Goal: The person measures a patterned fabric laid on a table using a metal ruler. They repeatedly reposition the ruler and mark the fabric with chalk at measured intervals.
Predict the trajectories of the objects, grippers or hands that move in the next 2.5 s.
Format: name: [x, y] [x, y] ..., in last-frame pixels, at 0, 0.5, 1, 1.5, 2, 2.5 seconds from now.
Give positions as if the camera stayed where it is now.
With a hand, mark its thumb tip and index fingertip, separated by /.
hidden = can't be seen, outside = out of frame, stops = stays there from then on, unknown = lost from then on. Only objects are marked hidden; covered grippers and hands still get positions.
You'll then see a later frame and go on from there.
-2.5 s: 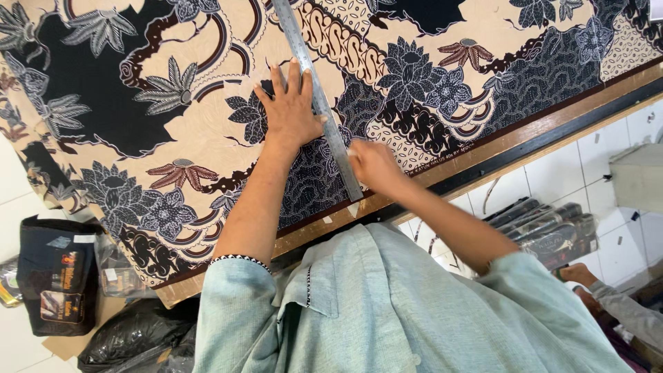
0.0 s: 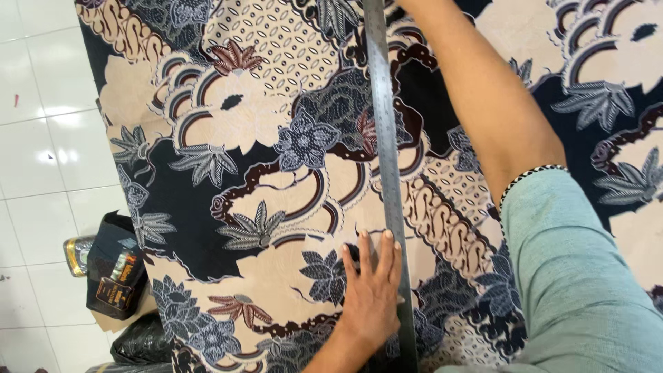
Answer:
long metal ruler: [385, 130] [401, 123] [374, 143] [352, 197] [340, 202] [361, 235]
small white tailor's chalk: hidden hidden [388, 145] outside hidden hidden
left hand: [397, 308]/[394, 246] [412, 314]/[406, 252] [387, 311]/[382, 255] [364, 298]/[359, 253] [370, 313]/[359, 270] [390, 319]/[376, 287]

